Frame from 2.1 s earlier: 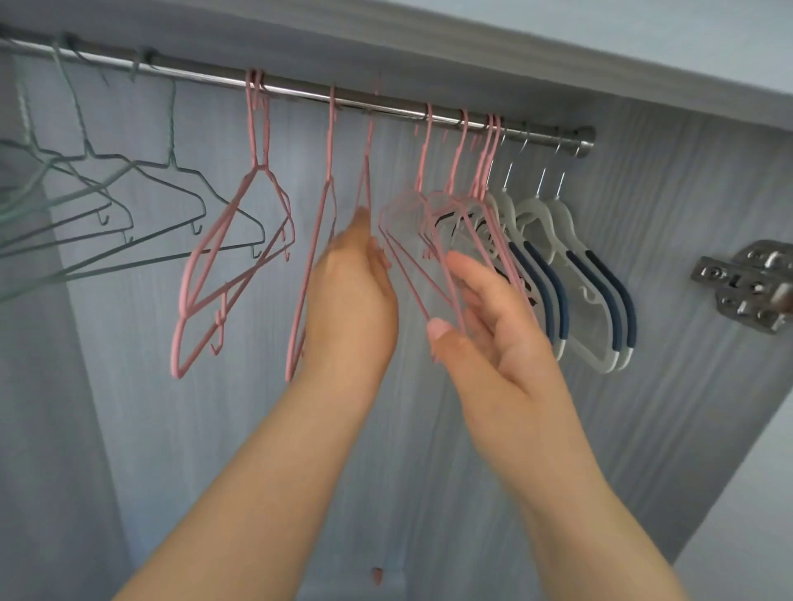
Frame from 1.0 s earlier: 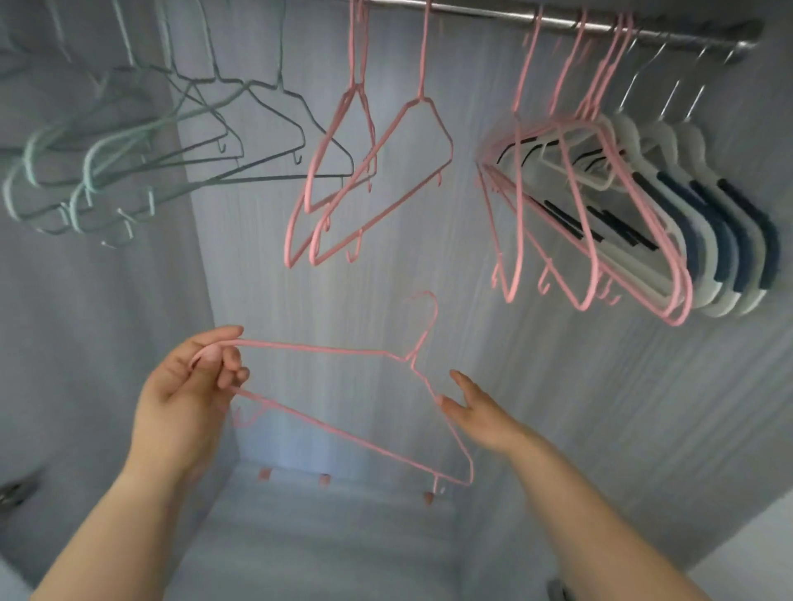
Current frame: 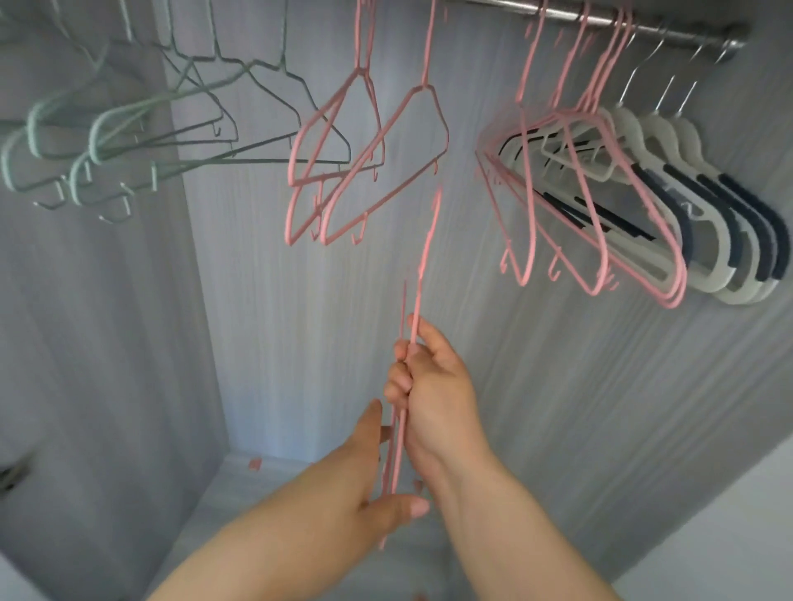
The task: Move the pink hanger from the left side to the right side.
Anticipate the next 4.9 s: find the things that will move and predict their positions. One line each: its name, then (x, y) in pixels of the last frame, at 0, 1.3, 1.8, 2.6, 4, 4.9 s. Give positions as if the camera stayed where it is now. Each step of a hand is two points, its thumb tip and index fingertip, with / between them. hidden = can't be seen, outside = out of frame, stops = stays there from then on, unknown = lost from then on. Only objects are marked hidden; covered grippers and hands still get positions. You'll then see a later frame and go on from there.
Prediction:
pink wire hanger: (409, 347) (455, 158) (469, 162) stops
pink wire hanger: (394, 155) (406, 156) (458, 143) (468, 182) stops
pink wire hanger: (337, 130) (337, 130) (337, 130) (373, 87) (344, 292) (291, 365)
left hand: (427, 475)/(400, 373) (363, 213)/(361, 149) (388, 252)/(407, 228) (273, 156)/(298, 113) (272, 311)/(284, 274) (10, 396)/(78, 399)
right hand: (405, 347)/(395, 315) (428, 158)/(476, 125) (328, 131)/(354, 79) (311, 70)/(294, 94) (359, 302)/(330, 294) (429, 357)/(431, 367)

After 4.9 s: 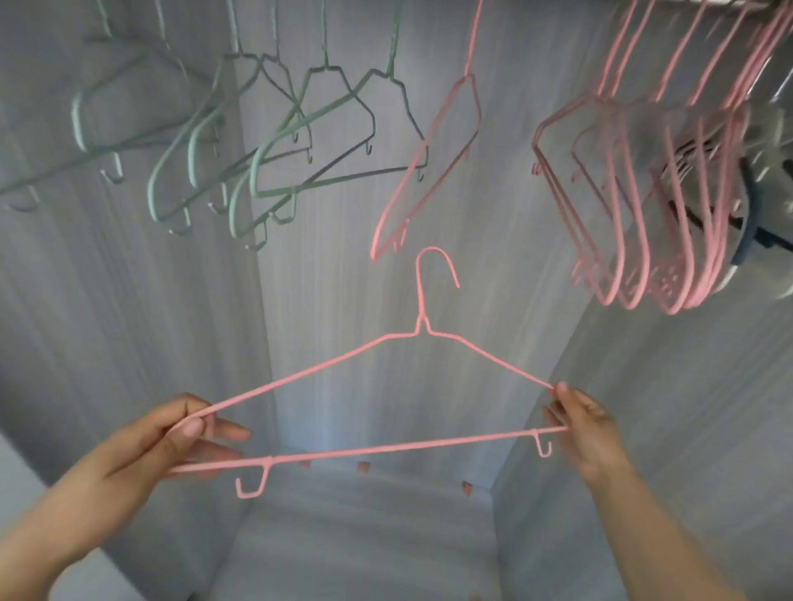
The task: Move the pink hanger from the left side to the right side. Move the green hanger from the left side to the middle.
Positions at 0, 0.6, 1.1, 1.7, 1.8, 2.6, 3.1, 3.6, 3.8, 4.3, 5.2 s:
pink wire hanger: (409, 390) (467, 348) (550, 227) (533, 164) (532, 171) (531, 162) stops
pink wire hanger: (434, 161) (434, 161) (434, 161) (464, 180) (465, 181) (491, 169) (509, 167) stops
green wire hanger: (353, 136) (353, 136) (353, 136) (353, 136) (353, 136) (353, 136) (373, 126) (378, 113) (382, 97) (408, 111) (339, 354)
left hand: (199, 447)/(229, 435) (401, 415)/(418, 449) (564, 392)/(554, 338) (496, 255)/(492, 202) (487, 254)/(496, 229) (484, 227)/(481, 172) (353, 254)/(322, 157) (280, 303)/(272, 236) (279, 311)/(277, 245) (311, 329)/(317, 273) (253, 333)/(245, 327)
right hand: (553, 383)/(544, 390) (465, 339)/(440, 330) (551, 202)/(525, 229) (548, 115)/(519, 136) (543, 127)/(518, 137) (470, 168)/(471, 117) (351, 147)/(402, 80) (390, 146)/(401, 114) (380, 150)/(390, 108) (404, 74)/(412, 93) (468, 352)/(435, 336)

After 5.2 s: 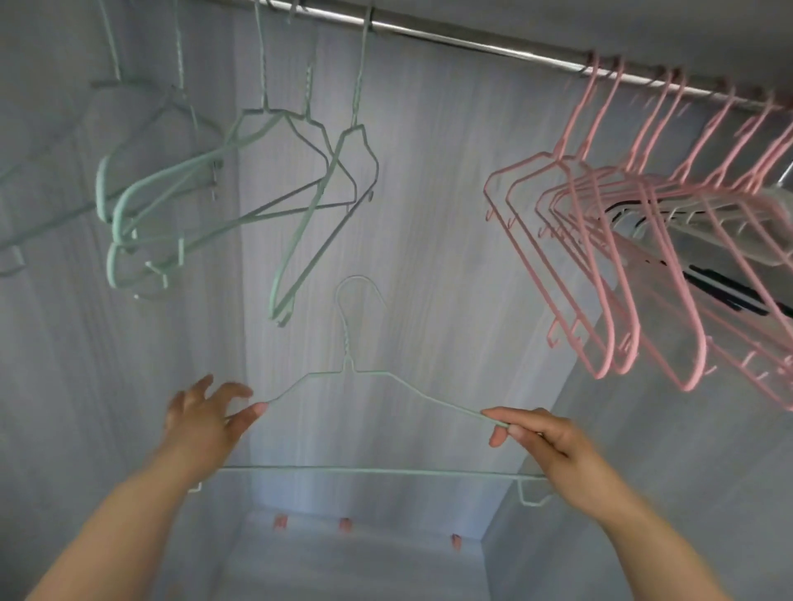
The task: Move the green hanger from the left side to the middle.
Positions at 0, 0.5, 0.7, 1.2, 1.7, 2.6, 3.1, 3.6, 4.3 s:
green wire hanger: (359, 424) (387, 440) (424, 428) (459, 343) (464, 217) (464, 234) stops
green wire hanger: (328, 211) (328, 211) (328, 211) (328, 211) (328, 211) (370, 203) (357, 199) stops
green wire hanger: (273, 180) (273, 180) (273, 180) (273, 180) (273, 180) (273, 180) (273, 180) (290, 184) (317, 215)
left hand: (260, 401)/(247, 392) (229, 513)/(261, 538) (340, 548)/(380, 545) (472, 515)/(490, 486) (469, 370)/(474, 318) (389, 289)/(388, 241) unknown
right hand: (508, 425)/(478, 411) (456, 428)/(452, 399) (354, 454)/(363, 412) (442, 300)/(425, 275) (464, 209)/(453, 181) (405, 268)/(414, 166) (233, 267)/(247, 177) (250, 314)/(256, 232) (327, 393)/(317, 309)

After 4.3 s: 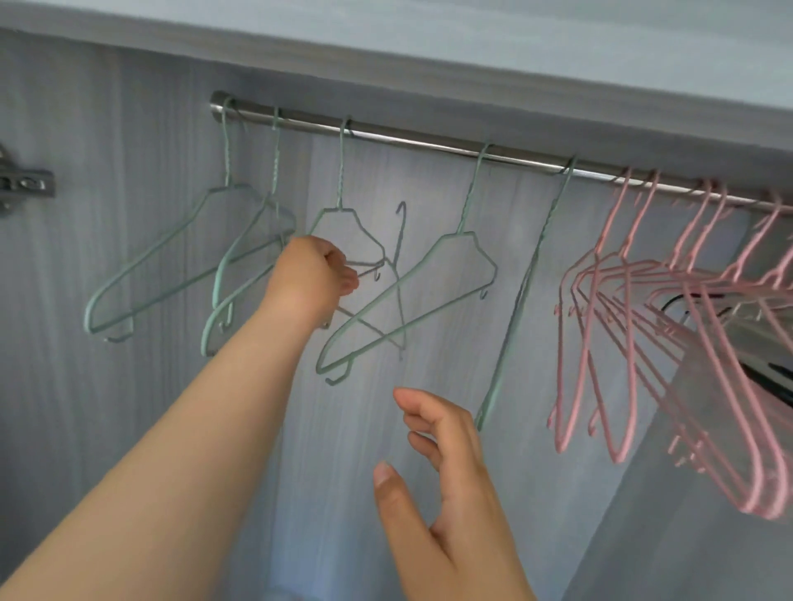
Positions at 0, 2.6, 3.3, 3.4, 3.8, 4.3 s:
green wire hanger: (372, 297) (358, 277) (361, 294) stops
green wire hanger: (248, 254) (248, 254) (248, 254) (248, 254) (235, 247) (241, 215)
left hand: (329, 255)/(350, 257) (318, 401)/(332, 366) (184, 331)/(151, 287) (205, 297)/(177, 250) (205, 301)/(229, 273) (181, 177)/(191, 198)
right hand: (381, 483)/(376, 399) (353, 302)/(335, 276) (234, 320)/(298, 253) (209, 305)/(265, 243) (188, 256)/(225, 240) (191, 264)/(229, 239)

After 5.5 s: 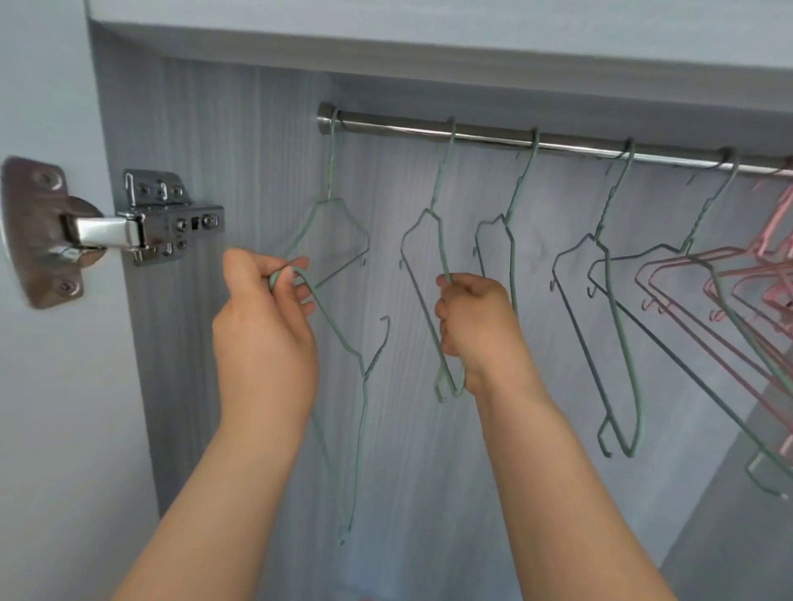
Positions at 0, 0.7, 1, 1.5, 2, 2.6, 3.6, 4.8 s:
green wire hanger: (430, 285) (467, 304) (467, 304) (467, 304) (467, 304) (467, 304) (467, 304) (378, 280)
green wire hanger: (335, 384) (325, 420) (323, 429) (437, 526) (414, 494) (355, 369) (344, 278) (329, 273)
right hand: (453, 295)/(447, 299) (366, 431)/(373, 372) (406, 482)/(403, 510) (533, 533)/(542, 566) (413, 531)/(394, 519) (345, 353)/(327, 348) (325, 294)/(338, 263) (360, 278)/(370, 263)

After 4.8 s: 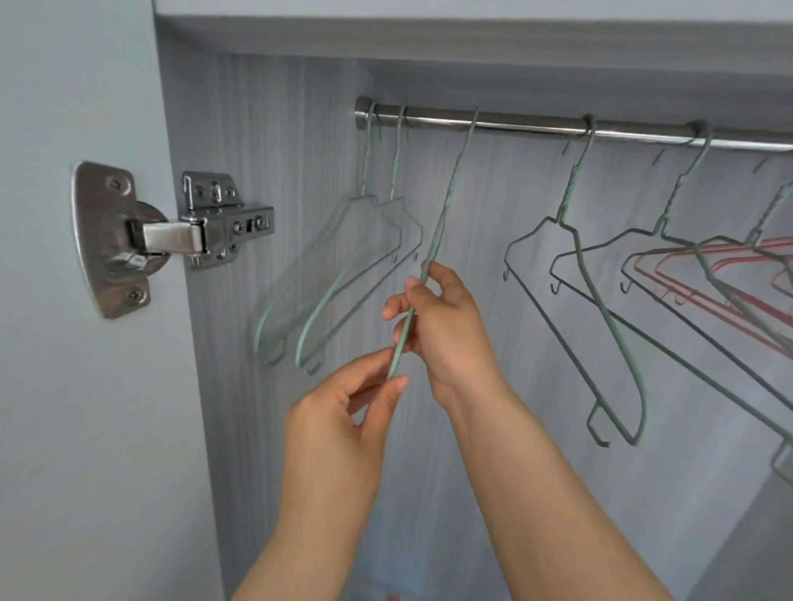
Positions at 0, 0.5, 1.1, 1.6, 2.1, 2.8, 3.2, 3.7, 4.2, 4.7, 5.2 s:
green wire hanger: (743, 310) (743, 310) (743, 310) (743, 310) (743, 310) (743, 310) (743, 310) (743, 310) (706, 329) (577, 307) (597, 325)
green wire hanger: (682, 322) (682, 322) (682, 322) (682, 322) (682, 322) (558, 301) (568, 307) (599, 306) stops
green wire hanger: (580, 316) (580, 316) (535, 302) (461, 286) (476, 295) stops
left hand: (409, 376)/(413, 347) (398, 381)/(404, 351) (523, 395)/(530, 351) (443, 382)/(457, 349) (481, 403)/(447, 343) (580, 438)/(597, 393) (561, 433)/(568, 388) outside outside (668, 460)/(684, 421) (655, 460)/(656, 417)
right hand: (407, 278)/(414, 262) (406, 277)/(442, 238) (516, 327)/(525, 287) (444, 315)/(457, 277) outside (559, 318)/(544, 311) (541, 319)/(520, 314) outside (789, 363)/(758, 328) (614, 335)/(602, 302) outside

